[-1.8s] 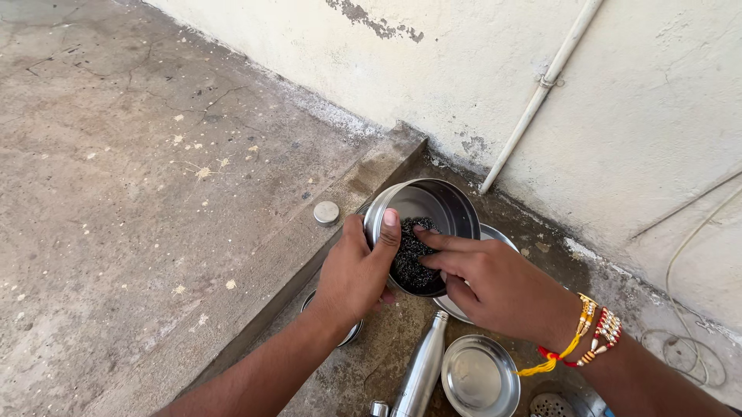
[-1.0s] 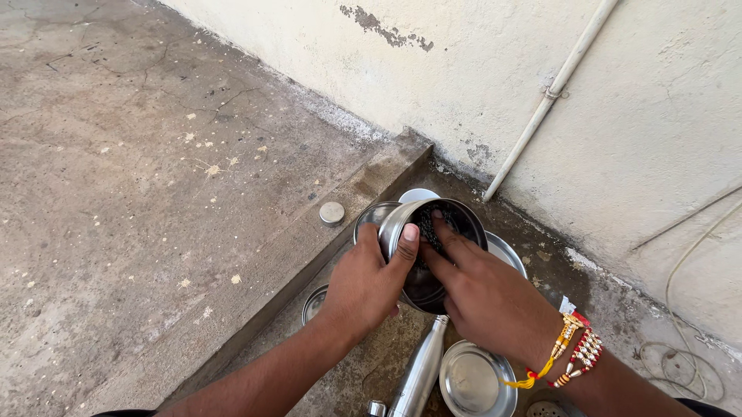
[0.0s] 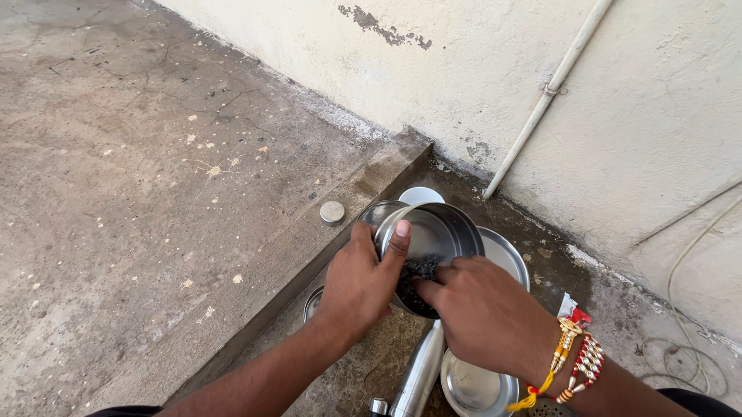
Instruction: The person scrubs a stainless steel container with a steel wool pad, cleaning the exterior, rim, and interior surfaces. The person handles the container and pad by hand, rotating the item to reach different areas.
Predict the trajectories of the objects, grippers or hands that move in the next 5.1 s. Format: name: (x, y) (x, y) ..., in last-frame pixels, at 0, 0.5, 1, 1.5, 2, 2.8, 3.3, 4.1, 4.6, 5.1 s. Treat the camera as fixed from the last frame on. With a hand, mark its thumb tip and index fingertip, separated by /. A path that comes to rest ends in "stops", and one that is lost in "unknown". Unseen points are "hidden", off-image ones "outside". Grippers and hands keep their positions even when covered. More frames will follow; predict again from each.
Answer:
round stainless steel container: (430, 255) (434, 250) (437, 249) (435, 246) (438, 262) (442, 275) (435, 257) (432, 247) (433, 245) (434, 253)
steel wool scrubbing pad: (419, 279) (425, 246) (427, 266) (431, 253) (430, 280) (434, 259) (437, 246) (457, 222) (476, 200) (437, 243)
left hand: (407, 223)/(380, 252) (408, 217)/(388, 249) (409, 218)/(388, 248) (417, 225)/(390, 253) (425, 239)/(392, 261) (421, 244)/(398, 271) (419, 240)/(389, 258) (392, 221)/(396, 254) (381, 220)/(399, 252) (392, 224)/(393, 257)
right hand: (463, 312)/(438, 297) (457, 267)/(433, 246) (431, 291)/(437, 248) (436, 275)/(446, 244) (436, 307)/(433, 255) (429, 262)/(433, 240) (441, 263)/(448, 233) (476, 222)/(459, 210) (492, 201)/(477, 197) (449, 242)/(447, 219)

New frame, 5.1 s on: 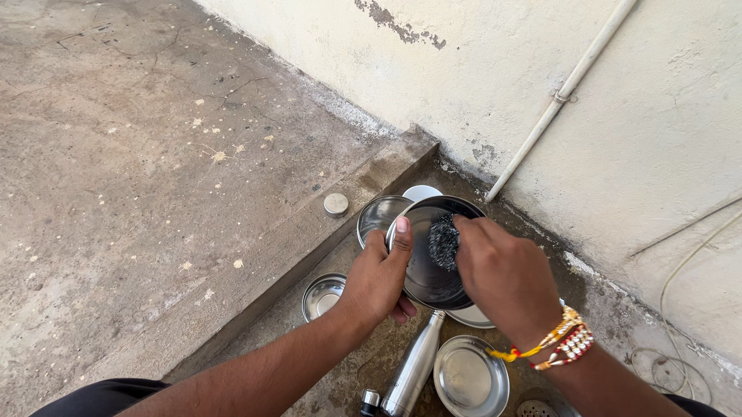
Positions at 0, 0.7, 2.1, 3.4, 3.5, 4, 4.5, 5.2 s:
round stainless steel container: (442, 251) (449, 253) (448, 252) (427, 234) (427, 239) (443, 238) (447, 245) (436, 256)
steel wool scrubbing pad: (445, 241) (434, 267) hidden (487, 199) (477, 202) (495, 200) (491, 202) (487, 217)
left hand: (403, 218)/(399, 253) (423, 228)/(397, 252) (430, 225)/(395, 243) (385, 247)/(397, 247) (385, 253)/(393, 258) (398, 237)/(398, 234) (407, 239)/(412, 235) (395, 241)/(395, 245)
right hand: (458, 241)/(457, 218) (440, 275)/(437, 242) (439, 293)/(438, 254) (494, 211)/(479, 185) (486, 215)/(468, 180) (478, 214)/(482, 182) (474, 213)/(475, 183) (460, 221)/(469, 199)

